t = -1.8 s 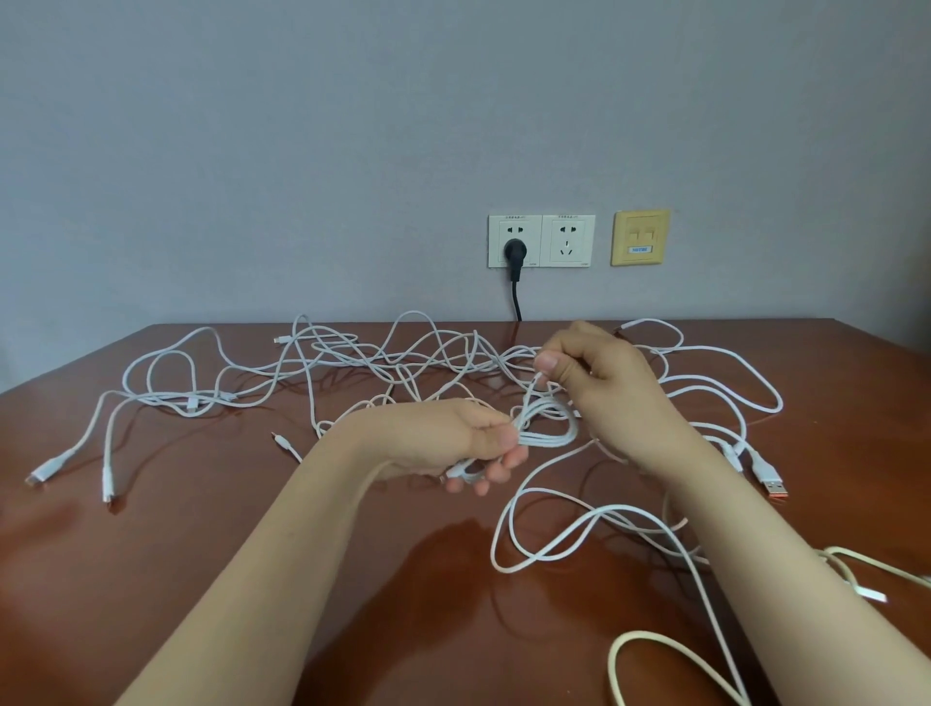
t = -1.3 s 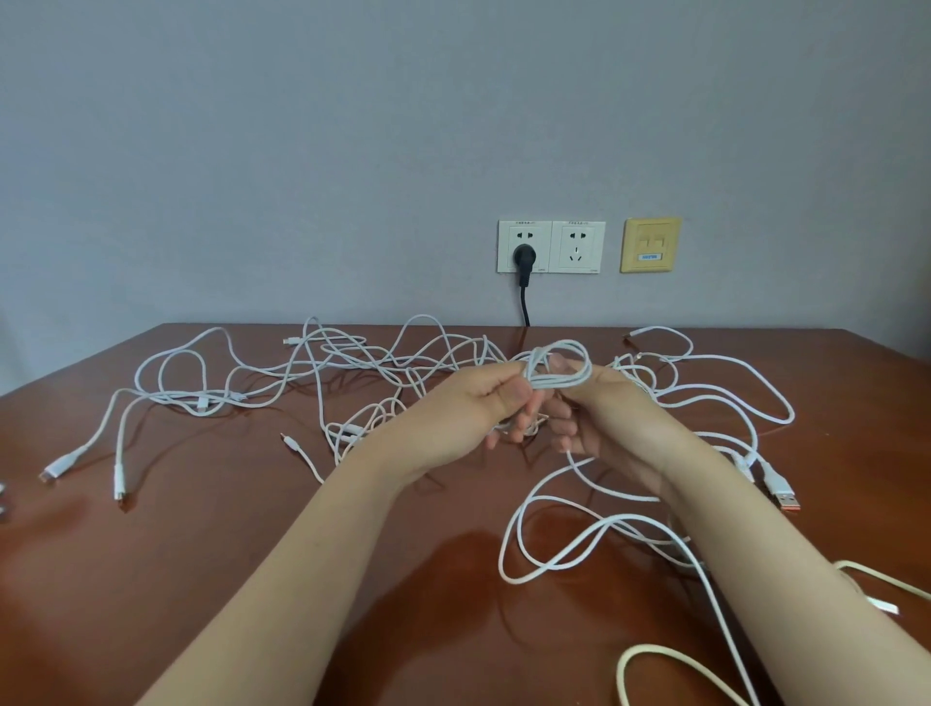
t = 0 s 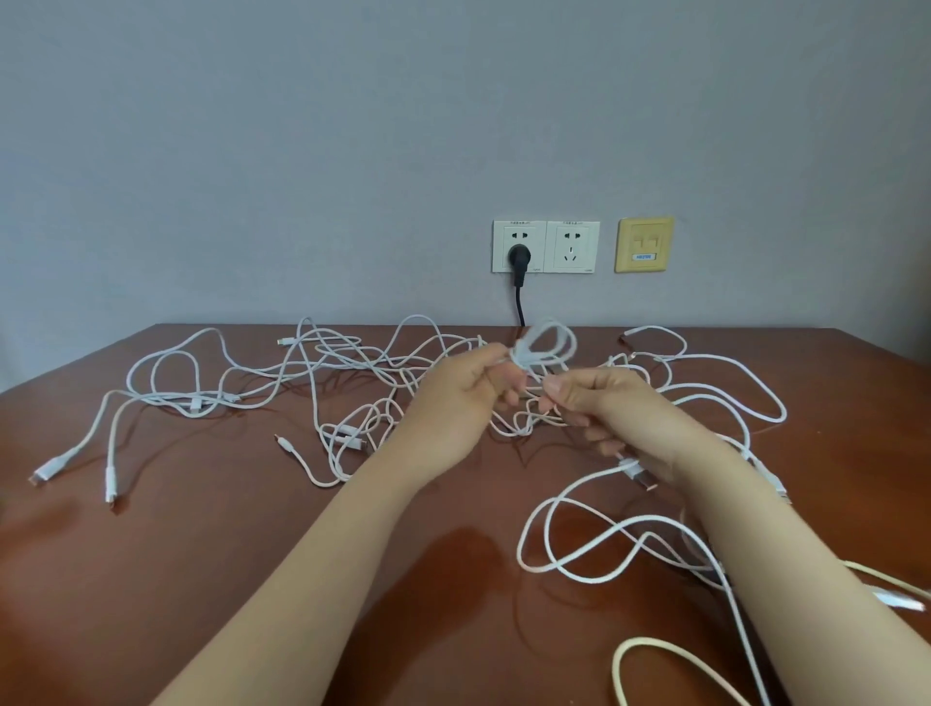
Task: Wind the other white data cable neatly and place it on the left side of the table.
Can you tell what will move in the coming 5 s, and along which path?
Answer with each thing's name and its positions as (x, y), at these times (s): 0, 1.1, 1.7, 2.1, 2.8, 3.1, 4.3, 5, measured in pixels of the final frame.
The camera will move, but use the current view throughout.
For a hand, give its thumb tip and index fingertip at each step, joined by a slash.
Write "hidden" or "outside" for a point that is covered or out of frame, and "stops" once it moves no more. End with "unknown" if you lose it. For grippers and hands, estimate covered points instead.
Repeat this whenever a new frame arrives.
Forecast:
white data cable: (531, 357) (556, 400) (489, 374) (558, 447) (562, 428) (567, 409) (501, 373) (509, 380)
left hand: (512, 363)/(527, 390) (523, 402)/(533, 409) (465, 373)/(467, 373) (531, 444)/(542, 446) (552, 421)/(572, 413) (562, 408)/(571, 426) (501, 388)/(522, 368) (513, 374)/(545, 362)
right hand: (535, 384)/(541, 415) (560, 364)/(558, 368) (489, 401)/(489, 405) (537, 384)/(533, 391) (519, 392)/(543, 384) (528, 370)/(555, 366) (492, 377)/(502, 367) (515, 355)/(524, 363)

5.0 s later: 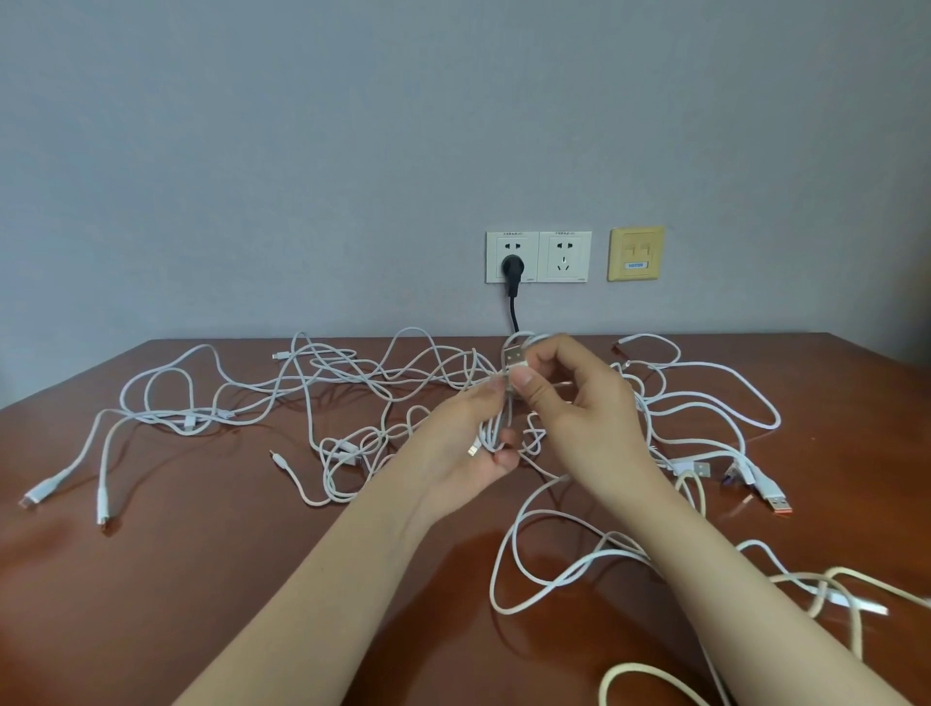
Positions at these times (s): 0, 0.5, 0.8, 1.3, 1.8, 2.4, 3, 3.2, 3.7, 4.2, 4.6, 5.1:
white data cable: (502, 393) (496, 393) (498, 382) (508, 375) (530, 383) (528, 394) (531, 375) (528, 371) (508, 378) (491, 379) (481, 391) (342, 427)
left hand: (507, 386)/(538, 374) (508, 410)/(550, 378) (503, 383)/(533, 370) (517, 392)/(521, 359) (538, 397)/(540, 331) (526, 393)/(535, 344) (508, 392)/(522, 322) (515, 391)/(508, 312) (492, 365)/(488, 345) (450, 371)/(467, 352) (477, 401)/(477, 366) (322, 429)/(333, 392)
right hand: (508, 368)/(517, 377) (489, 388)/(494, 392) (494, 371)/(498, 369) (510, 371)/(513, 395) (519, 367)/(545, 388) (515, 377)/(510, 368) (517, 378)/(516, 374) (525, 378)/(513, 358) (546, 398)/(519, 348) (520, 382)/(519, 371) (502, 390)/(501, 391) (359, 423)/(351, 415)

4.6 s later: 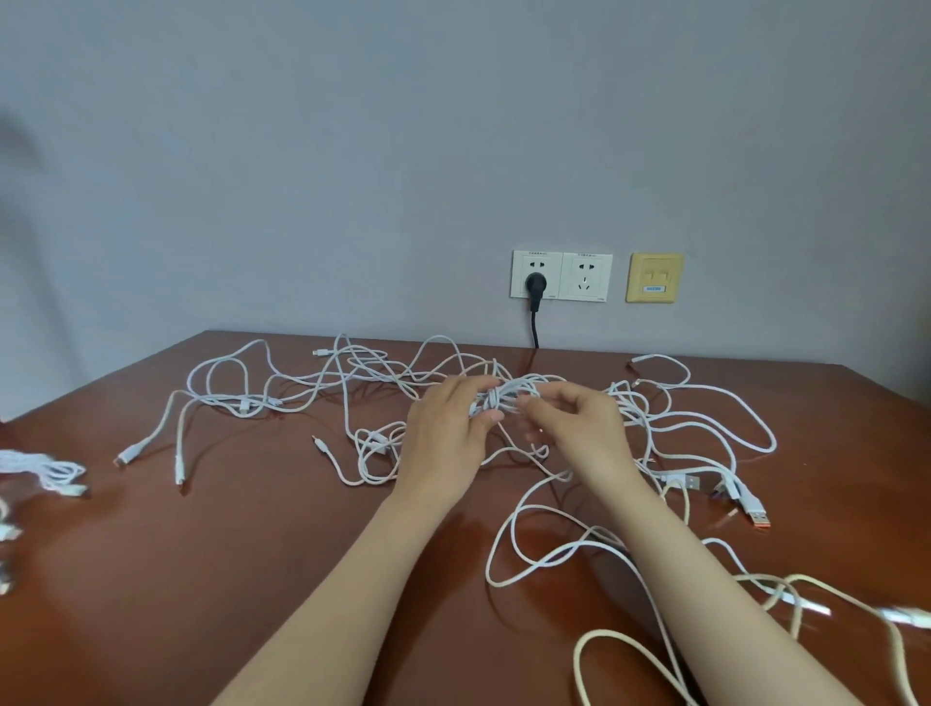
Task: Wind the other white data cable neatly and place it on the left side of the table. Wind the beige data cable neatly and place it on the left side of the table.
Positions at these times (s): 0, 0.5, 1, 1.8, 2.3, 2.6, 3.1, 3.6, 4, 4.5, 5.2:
white data cable: (498, 397) (389, 417) (202, 412) (147, 438) (112, 436) (90, 435) stops
beige data cable: (786, 585) (786, 585) (786, 585) (786, 585) (786, 585) (786, 585) (786, 585) (786, 585) (748, 702) (699, 612) (687, 527)
white cable with Lightning plug: (560, 543) (560, 543) (560, 543) (560, 543) (560, 543) (560, 543) (560, 543) (586, 540) (548, 493) (543, 483) (541, 478)
long white cable with chunky plugs: (233, 396) (233, 396) (233, 396) (233, 396) (228, 394) (252, 397) (234, 395) stops
left hand: (493, 406)/(495, 376) (362, 420)/(372, 389) (133, 418)/(171, 394) (80, 413)/(117, 412) (99, 416)/(155, 392) (155, 390)/(213, 382) (380, 439)/(414, 450) (562, 550)/(540, 558) (531, 503)/(518, 494) (523, 451)/(502, 410) (516, 435)/(519, 451)
right hand: (516, 398)/(515, 399) (394, 417)/(387, 410) (189, 429)/(156, 422) (140, 453)/(130, 421) (180, 440)/(178, 426) (298, 429)/(289, 424) (503, 415)/(481, 424) (577, 481)/(556, 461) (585, 644)/(585, 621) (584, 544)/(582, 550) (558, 450)/(539, 429)

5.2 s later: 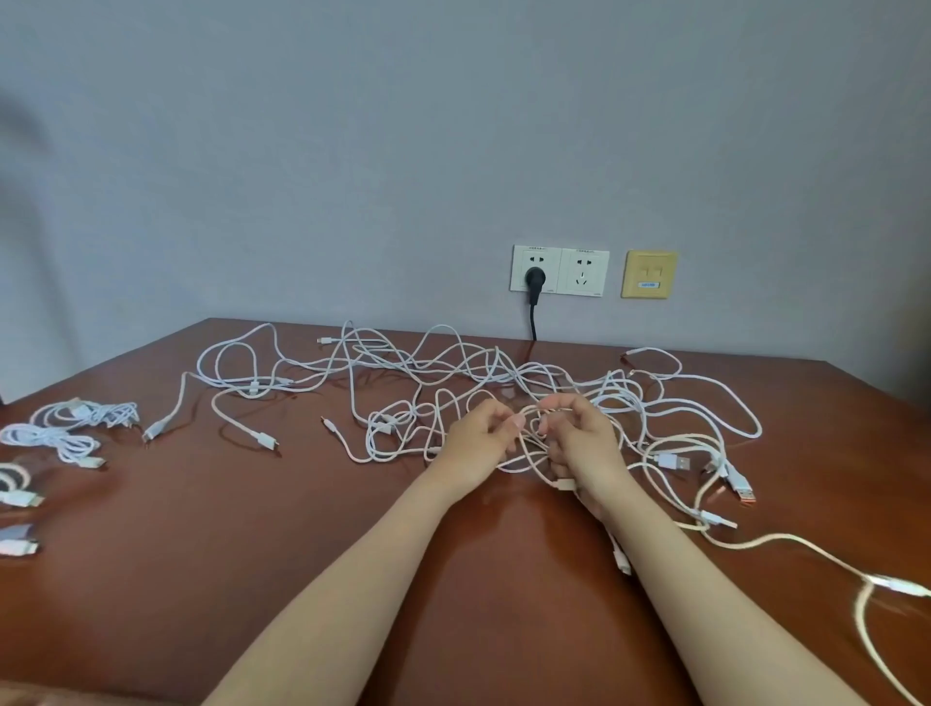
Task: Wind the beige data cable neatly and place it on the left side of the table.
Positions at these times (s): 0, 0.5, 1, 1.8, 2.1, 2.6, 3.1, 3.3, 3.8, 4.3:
beige data cable: (676, 502) (667, 455) (661, 460) (513, 435) (517, 432) (519, 435) (517, 429) (517, 424) (534, 418) (493, 392)
left hand: (519, 416)/(522, 431) (481, 375)/(484, 387) (491, 376)/(503, 381) (508, 404)/(534, 393) (520, 382)/(552, 393) (529, 403)/(541, 417) (521, 374)/(550, 410) (523, 380)/(548, 407) (545, 417)/(548, 442) (498, 384)/(509, 397)
right hand: (558, 431)/(541, 410) (520, 402)/(510, 409) (502, 424)/(499, 454) (515, 410)/(513, 420) (512, 406)/(518, 403) (519, 407)/(532, 390) (528, 384)/(538, 398) (528, 386)/(542, 394) (530, 381)/(537, 393) (553, 377)/(551, 393)

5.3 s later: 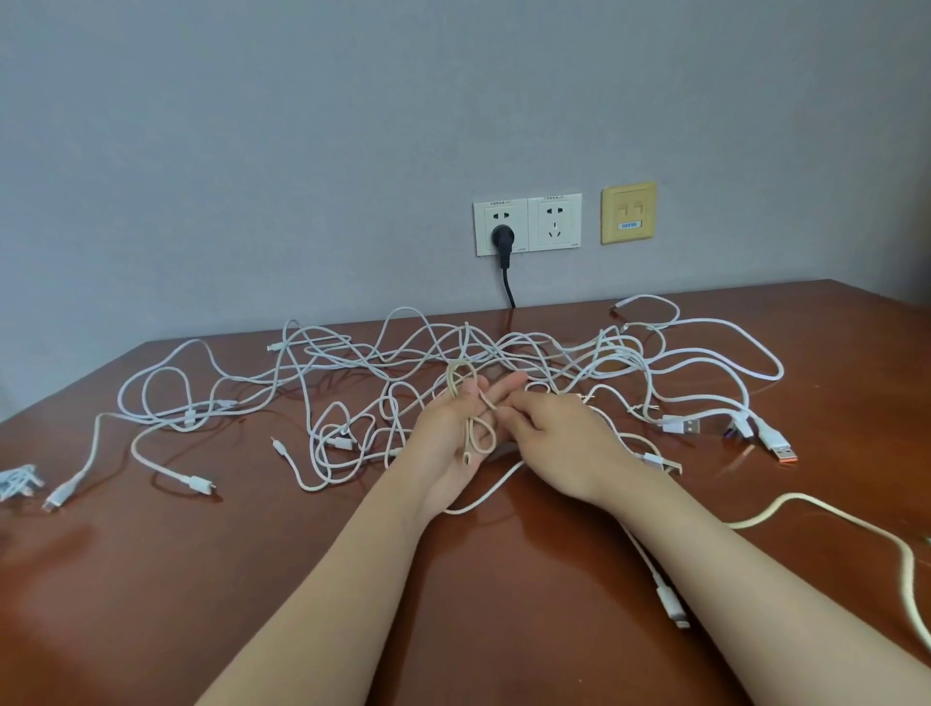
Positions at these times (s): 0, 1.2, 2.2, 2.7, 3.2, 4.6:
beige data cable: (473, 408) (442, 385) (503, 392) (496, 387) (494, 403) (484, 395)
left hand: (478, 375)/(494, 382) (446, 350)/(457, 359) (536, 368)/(549, 393) (523, 394)/(518, 399) (488, 346)/(518, 399) (489, 359)/(511, 368)
right hand: (495, 404)/(505, 428) (482, 414)/(487, 420) (519, 388)/(520, 374) (525, 362)/(532, 362) (538, 357)/(535, 357) (507, 397)/(516, 426)

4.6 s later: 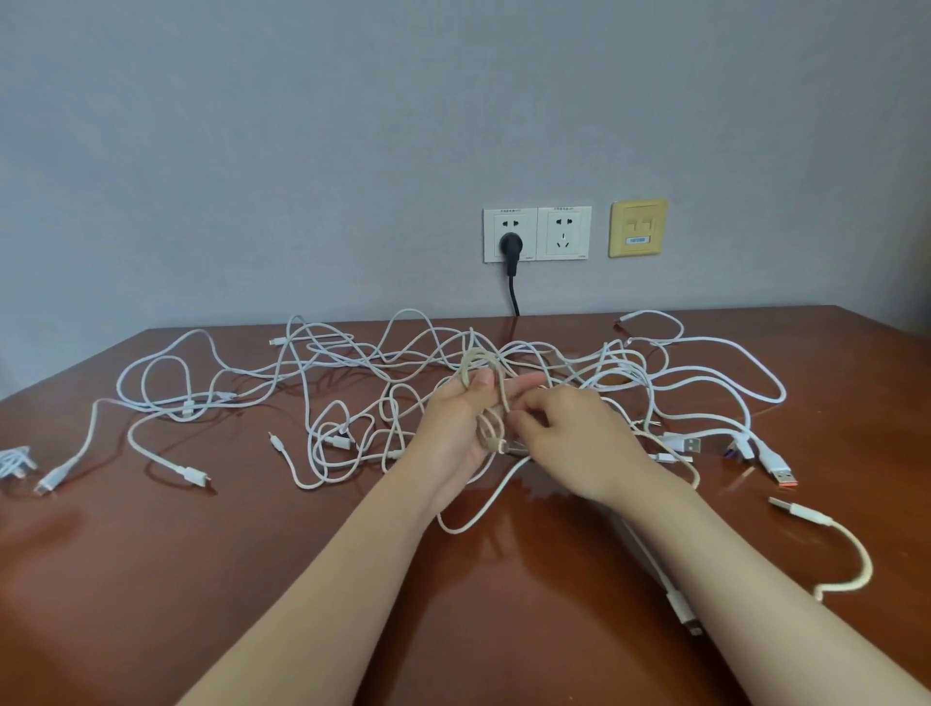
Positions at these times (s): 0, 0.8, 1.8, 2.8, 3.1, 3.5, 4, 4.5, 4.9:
beige data cable: (486, 402) (491, 401) (447, 391) (446, 388) (435, 382) (459, 390) (457, 386) (432, 376) (429, 384)
left hand: (493, 367)/(515, 376) (491, 381)/(514, 384) (463, 364)/(468, 364) (460, 355)/(475, 360) (443, 354)/(452, 357) (473, 362)/(479, 369) (473, 356)/(482, 364) (444, 346)/(450, 350) (437, 347)/(448, 355)
right hand: (509, 405)/(517, 435) (510, 412)/(532, 442) (489, 419)/(482, 373) (459, 436)/(463, 435) (464, 421)/(474, 419) (471, 403)/(469, 414) (490, 444)/(491, 436) (471, 448)/(435, 405) (461, 432)/(454, 437)

